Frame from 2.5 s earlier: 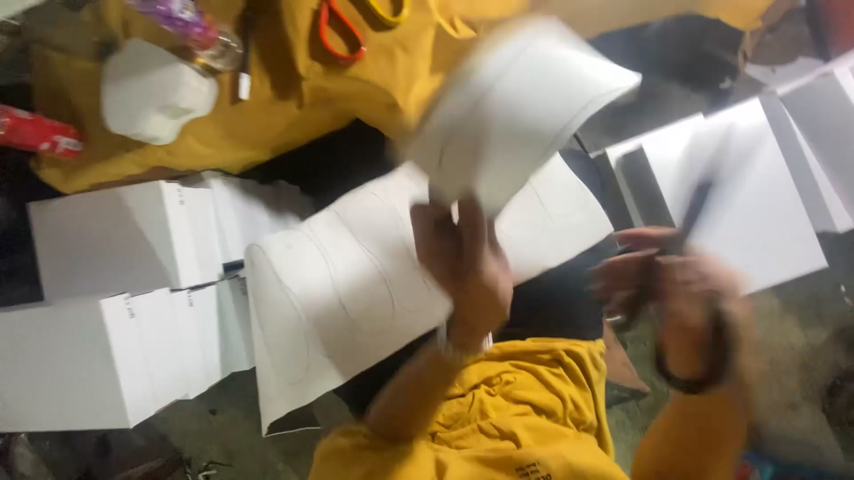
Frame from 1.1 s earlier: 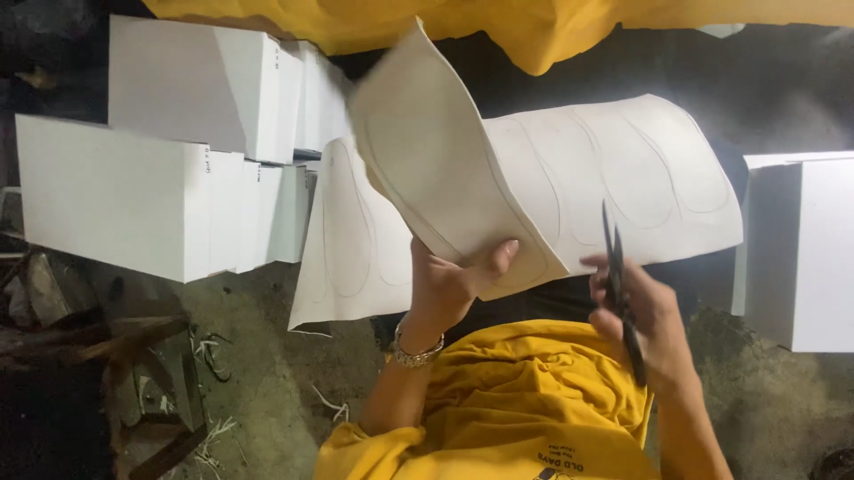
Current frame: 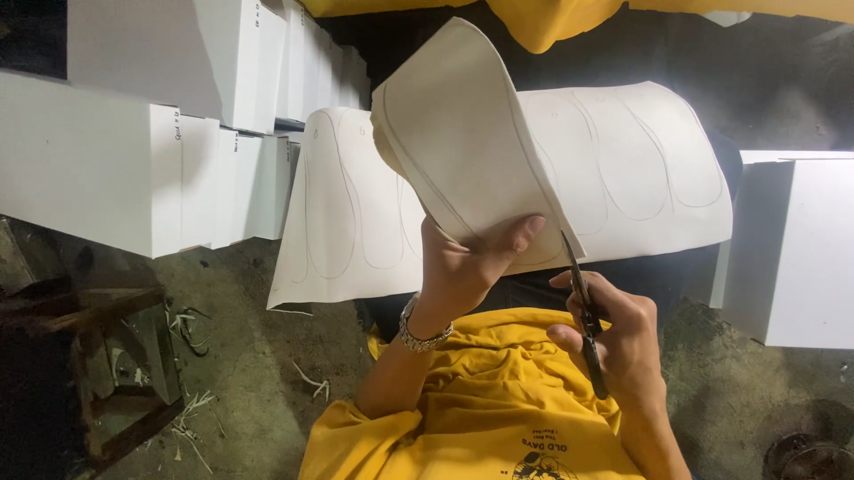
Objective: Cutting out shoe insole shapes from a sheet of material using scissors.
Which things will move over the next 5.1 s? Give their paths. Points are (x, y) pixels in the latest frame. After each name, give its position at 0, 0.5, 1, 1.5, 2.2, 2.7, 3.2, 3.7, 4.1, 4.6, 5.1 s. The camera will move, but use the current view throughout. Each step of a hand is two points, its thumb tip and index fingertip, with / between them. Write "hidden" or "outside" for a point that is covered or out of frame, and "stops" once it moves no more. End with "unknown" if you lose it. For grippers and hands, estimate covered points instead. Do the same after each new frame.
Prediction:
white foam piece with one traced insole outline: (470, 149) (488, 157) (486, 150) (515, 157) (515, 187) (493, 167) (498, 168) (499, 169) (509, 175) (527, 193) (523, 201)
left hand: (536, 245)/(479, 179) (549, 246)/(501, 177) (545, 250)/(502, 177) (556, 271)/(542, 202) (522, 234)/(493, 182) (535, 241)/(509, 209) (542, 246)/(514, 210) (546, 248)/(509, 201) (552, 254)/(518, 204) (518, 251)/(515, 201) (541, 242)/(518, 194)
right hand: (549, 333)/(555, 289) (556, 342)/(576, 319) (554, 334)/(584, 329) (559, 337)/(581, 317) (549, 335)/(572, 310) (544, 332)/(565, 295) (544, 333)/(562, 298) (543, 328)/(564, 301) (546, 321)/(563, 307) (556, 353)/(545, 303) (559, 308)/(567, 279)

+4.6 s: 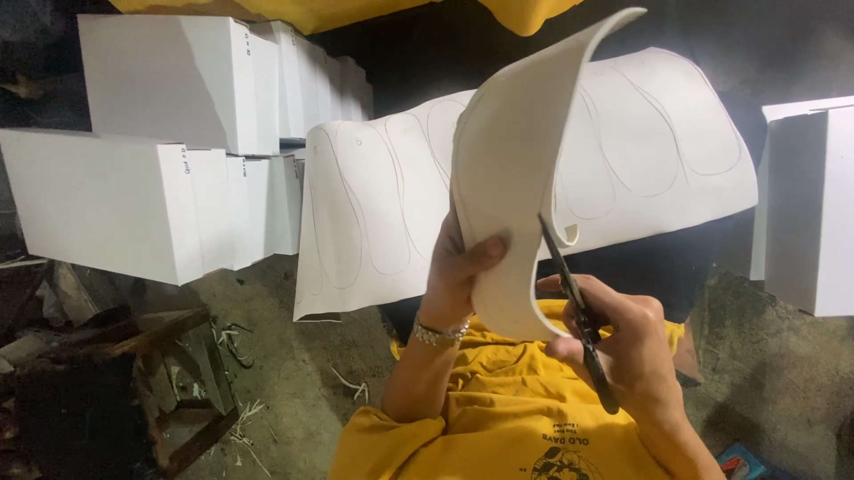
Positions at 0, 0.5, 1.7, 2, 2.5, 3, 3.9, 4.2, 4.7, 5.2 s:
black scissors: (576, 307) (580, 300) (594, 294) (600, 306) (599, 307) (608, 307) stops
white foam piece with one traced insole outline: (510, 187) (500, 197) (519, 209) (529, 230) (523, 228) (529, 232) (523, 236) stops
left hand: (504, 247)/(501, 196) (520, 238)/(496, 190) (540, 237)/(512, 201) (553, 255)/(523, 223) (551, 248)/(521, 227) (561, 261)/(546, 239) (550, 258)/(526, 228) (545, 260)/(526, 233) (543, 253)/(518, 236) (539, 265)/(519, 228)
right hand: (548, 349)/(543, 296) (558, 301)/(563, 270) (586, 313)/(579, 284) (588, 306)/(576, 272) (588, 302)/(577, 274) (571, 327)/(584, 286) (554, 324)/(580, 285) (556, 332)/(584, 294) (560, 345)/(580, 282) (569, 340)/(588, 287)

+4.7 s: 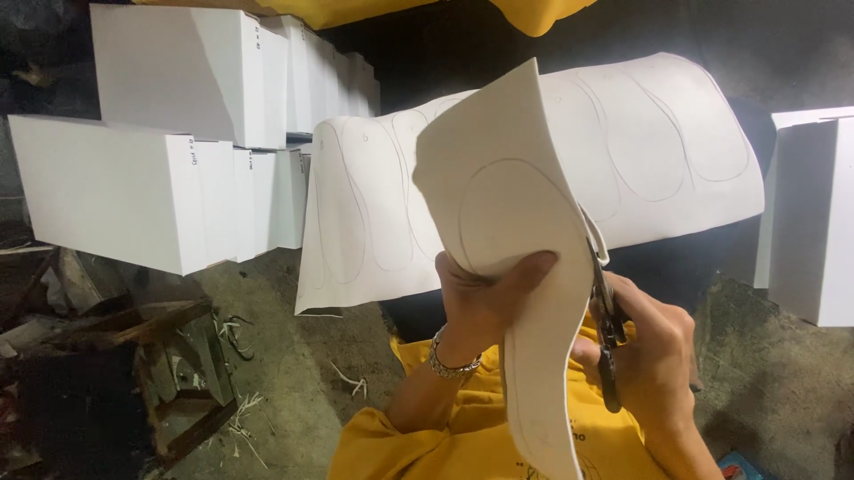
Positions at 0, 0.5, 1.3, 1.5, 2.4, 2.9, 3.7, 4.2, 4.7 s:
black scissors: (606, 317) (611, 316) (620, 319) (620, 320) (620, 318) (619, 320) (622, 319) (625, 325) (629, 325)
white foam piece with one traced insole outline: (527, 237) (524, 243) (533, 251) (529, 239) (528, 243) (532, 250) (541, 253) (546, 263) (544, 266)
left hand: (546, 255)/(522, 237) (542, 267)/(523, 229) (553, 279)/(534, 242) (542, 285)/(524, 234) (547, 280)/(528, 225) (544, 282)/(533, 232) (544, 293)/(543, 251) (544, 296)/(546, 284) (540, 300)/(550, 277)
right hand: (561, 347)/(582, 285) (570, 342)/(591, 290) (579, 349)/(597, 291) (580, 346)/(600, 290) (579, 349)/(605, 290) (576, 356)/(600, 287) (577, 352)/(603, 295) (582, 365)/(609, 306) (586, 360)/(614, 309)

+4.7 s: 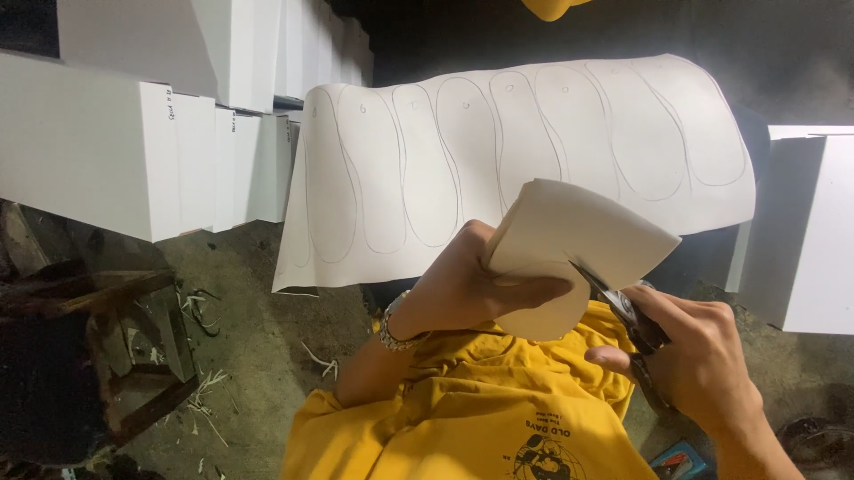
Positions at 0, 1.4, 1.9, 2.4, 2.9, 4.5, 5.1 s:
black scissors: (632, 323) (620, 294) (614, 312) (614, 314) (621, 321) (639, 328) (630, 321)
white foam piece with one traced insole outline: (563, 259) (551, 218) (529, 246) (525, 252) (524, 246) (512, 234) (516, 225)
left hand: (560, 293)/(565, 270) (543, 309)/(544, 232) (570, 283)/(578, 285) (577, 269)/(585, 299) (566, 278)/(520, 233) (560, 283)/(536, 244) (560, 270)/(527, 221)
right hand: (588, 355)/(616, 306) (570, 321)/(597, 274) (564, 339)/(595, 283) (566, 349)/(596, 307) (573, 341)/(596, 299) (588, 360)/(616, 297) (586, 359)/(611, 294)

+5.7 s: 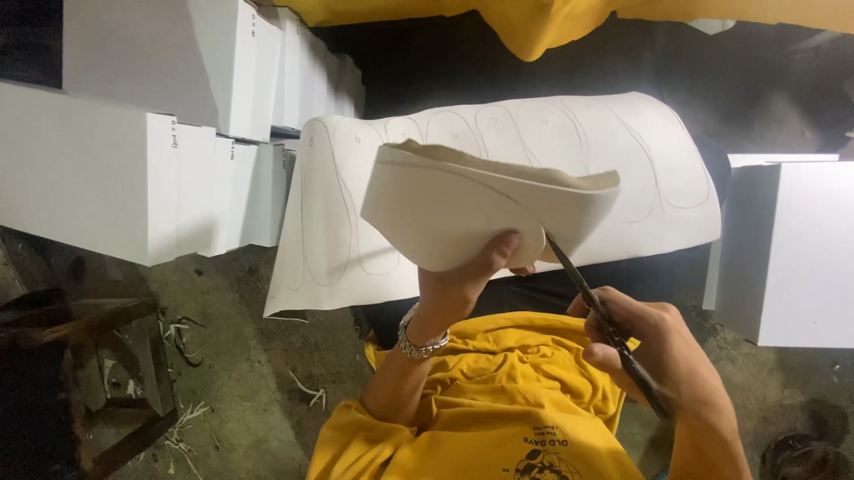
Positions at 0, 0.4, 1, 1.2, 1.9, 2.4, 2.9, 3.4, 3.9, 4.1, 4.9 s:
black scissors: (600, 317) (605, 319) (611, 322) (612, 321) (623, 322) (624, 322) (621, 319) (620, 318) (621, 314) (622, 313) (611, 311)
white foam piece with one traced insole outline: (474, 211) (495, 236) (489, 233) (483, 233) (490, 229) (493, 225) (509, 229) (476, 210) (490, 204) (492, 204) (482, 198)
left hand: (508, 252)/(479, 208) (546, 276)/(503, 214) (538, 270)/(485, 213) (538, 271)/(482, 218) (552, 279)/(513, 226) (558, 291)/(533, 232) (524, 285)/(488, 220) (533, 267)/(483, 214) (540, 271)/(509, 220) (546, 277)/(521, 228) (533, 265)/(513, 241)
right hand: (583, 352)/(577, 328) (574, 357)/(575, 304) (567, 350)/(593, 296) (566, 348)/(589, 287) (578, 352)/(600, 283) (579, 354)/(601, 287) (578, 346)/(605, 299) (570, 348)/(600, 286) (574, 351)/(604, 290) (577, 345)/(603, 279) (564, 340)/(589, 284)

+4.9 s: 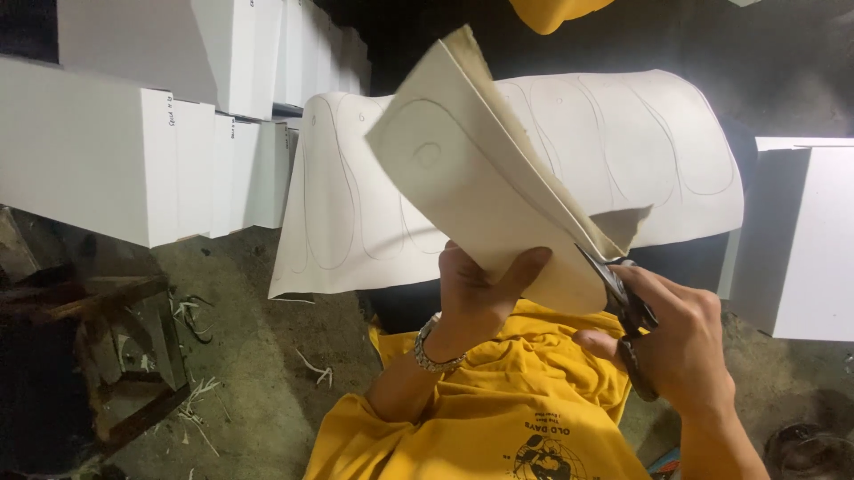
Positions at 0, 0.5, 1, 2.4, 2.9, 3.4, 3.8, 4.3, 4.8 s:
black scissors: (626, 307) (626, 308) (614, 310) (607, 308) stops
white foam piece with one traced insole outline: (494, 187) (501, 190) (506, 197) (512, 200) (514, 202) (531, 206) (531, 205) (534, 208) (547, 203)
left hand: (545, 259)/(525, 232) (545, 257)/(534, 235) (534, 250)/(525, 240) (541, 249)/(530, 254) (531, 241)/(519, 248) (549, 247)/(536, 253) (550, 245)/(541, 235) (559, 252)/(553, 237) (539, 210)/(535, 208)
right hand: (575, 335)/(603, 278) (582, 336)/(612, 292) (568, 344)/(595, 278) (559, 334)/(590, 279) (560, 343)/(595, 292) (560, 334)/(595, 281) (560, 335)/(593, 284) (554, 325)/(588, 283) (562, 331)/(595, 282)

